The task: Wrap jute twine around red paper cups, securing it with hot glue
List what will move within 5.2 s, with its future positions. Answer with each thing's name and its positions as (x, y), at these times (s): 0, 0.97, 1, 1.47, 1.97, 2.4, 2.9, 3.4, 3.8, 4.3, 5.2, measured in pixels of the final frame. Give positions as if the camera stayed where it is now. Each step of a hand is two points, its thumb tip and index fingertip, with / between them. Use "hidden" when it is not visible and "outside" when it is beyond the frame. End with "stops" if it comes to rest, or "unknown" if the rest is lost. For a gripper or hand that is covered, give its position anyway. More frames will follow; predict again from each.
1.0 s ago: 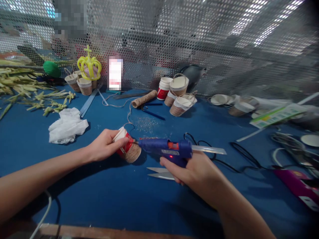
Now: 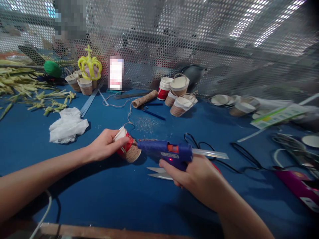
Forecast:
red paper cup partly wrapped in twine: (128, 146) (128, 146) (128, 146) (128, 147) (127, 145) (127, 145) (127, 145) (128, 146) (128, 146) (129, 144) (136, 160)
blue hot glue gun: (167, 151) (167, 147) (166, 147) (166, 145) (165, 154) (163, 157) (162, 160) (164, 150) (165, 143) (168, 123) (160, 129)
jute twine strand: (129, 118) (129, 118) (129, 118) (129, 118) (129, 118) (129, 118) (129, 118) (129, 118) (129, 118) (129, 118) (136, 127)
left hand: (130, 139)/(132, 145) (129, 139)/(128, 147) (129, 140)/(126, 147) (129, 141)/(120, 150) (130, 138)/(131, 144) (130, 137)/(130, 144) (130, 137)/(130, 145) (130, 138)/(129, 146) (129, 140)/(124, 148) (132, 141)/(122, 150) (137, 168)/(126, 174)

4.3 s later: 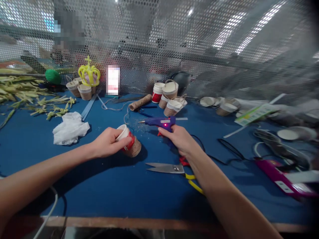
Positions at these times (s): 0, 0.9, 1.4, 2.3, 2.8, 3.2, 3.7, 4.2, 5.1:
red paper cup partly wrapped in twine: (129, 141) (135, 153) (131, 154) (134, 160) (134, 160) (134, 160) (130, 148) (128, 140) (124, 144)
blue hot glue gun: (162, 123) (154, 126) stops
jute twine strand: (125, 118) (134, 126) (149, 139) (147, 139) (143, 140) (141, 135) (134, 132) (128, 123) (128, 123)
left hand: (131, 139)/(123, 147) (137, 160)/(128, 166) (134, 141)/(131, 151) (132, 153)/(129, 162) (130, 158)/(123, 168) (130, 159)/(120, 169) (128, 140)/(130, 147) (129, 138)/(132, 138) (127, 138)/(125, 143)
right hand: (157, 128)/(160, 132) (135, 127)/(129, 137) (154, 127)/(153, 131) (146, 131)/(145, 136) (140, 136)/(140, 142) (136, 139)/(139, 146) (142, 131)/(135, 138) (132, 151)/(135, 133) (146, 132)/(149, 127)

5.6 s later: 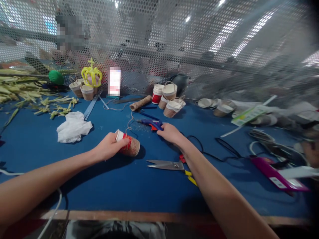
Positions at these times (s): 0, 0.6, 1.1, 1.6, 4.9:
blue hot glue gun: (155, 124) (161, 135) (156, 144) hidden (154, 150)
left hand: (129, 140)/(129, 147) (126, 135)/(122, 144) (129, 135)/(132, 143) stops
right hand: (157, 133)/(159, 133) (152, 145)/(150, 148) (153, 150)/(149, 155) unknown

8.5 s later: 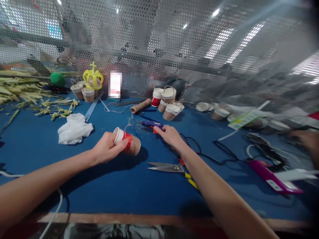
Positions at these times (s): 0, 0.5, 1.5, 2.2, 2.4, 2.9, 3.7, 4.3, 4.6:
red paper cup partly wrapped in twine: (127, 142) (129, 146) (131, 153) (133, 153) (133, 153) (133, 154) (133, 154) (132, 141) (129, 143)
jute twine strand: (130, 121) (130, 126) (140, 138) (140, 135) (140, 135) (140, 133) (140, 133) (130, 122) (130, 122)
left hand: (126, 141)/(121, 150) (128, 146)/(120, 154) (131, 145)/(129, 150) (132, 148)/(127, 156) (132, 149)/(126, 157) (132, 151)/(123, 159) (132, 151)/(123, 161) (131, 143)/(131, 147) (131, 141)/(132, 141)
right hand: (154, 128)/(162, 135) (128, 130)/(122, 133) (140, 132)/(141, 135) (137, 136)/(138, 140) (137, 137)/(138, 141) (136, 139)/(136, 143) (135, 139)/(135, 143) (138, 141)/(135, 135) (132, 151)/(134, 134)

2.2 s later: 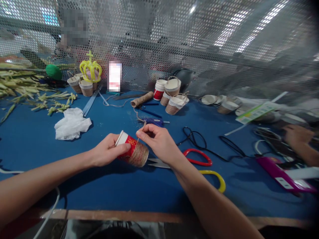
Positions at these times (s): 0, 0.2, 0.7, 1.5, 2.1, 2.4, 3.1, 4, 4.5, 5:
red paper cup partly wrapped in twine: (132, 150) (132, 150) (132, 151) (132, 151) (132, 137) (128, 139) (126, 140) (124, 137) stops
blue hot glue gun: (155, 123) (155, 123) (155, 123) (155, 123) (155, 123) (155, 123) (156, 122) (161, 138) (155, 143) (154, 146)
jute twine strand: (140, 131) (140, 131) (140, 128) (140, 128) (130, 117) stops
left hand: (131, 145)/(126, 153) (131, 146)/(125, 154) (131, 148)/(122, 156) (131, 148)/(122, 157) (129, 139)/(130, 143) (130, 137)/(132, 137) (129, 134)/(126, 140) (127, 130)/(126, 139) (128, 131)/(132, 137) (127, 130)/(131, 139)
right hand: (137, 132)/(138, 136) (137, 133)/(138, 137) (136, 135)/(136, 139) (134, 135)/(135, 139) (137, 137)/(135, 131) (132, 147)/(134, 129) (158, 130)/(160, 130) (154, 146)/(155, 149) (152, 148)/(152, 152) (151, 152)/(154, 156)

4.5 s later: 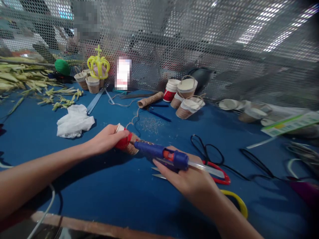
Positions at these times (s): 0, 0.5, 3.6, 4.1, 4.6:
blue hot glue gun: (162, 155) (161, 157) (170, 146) (171, 149) (165, 157)
left hand: (132, 134)/(136, 142) (130, 134)/(134, 143) (129, 142)/(122, 151) (130, 141)/(124, 151) (132, 136)/(137, 143)
right hand: (157, 158)/(157, 163) (156, 161)/(160, 166) (160, 153)/(170, 166) (160, 154)/(165, 165) (164, 159)/(157, 164)

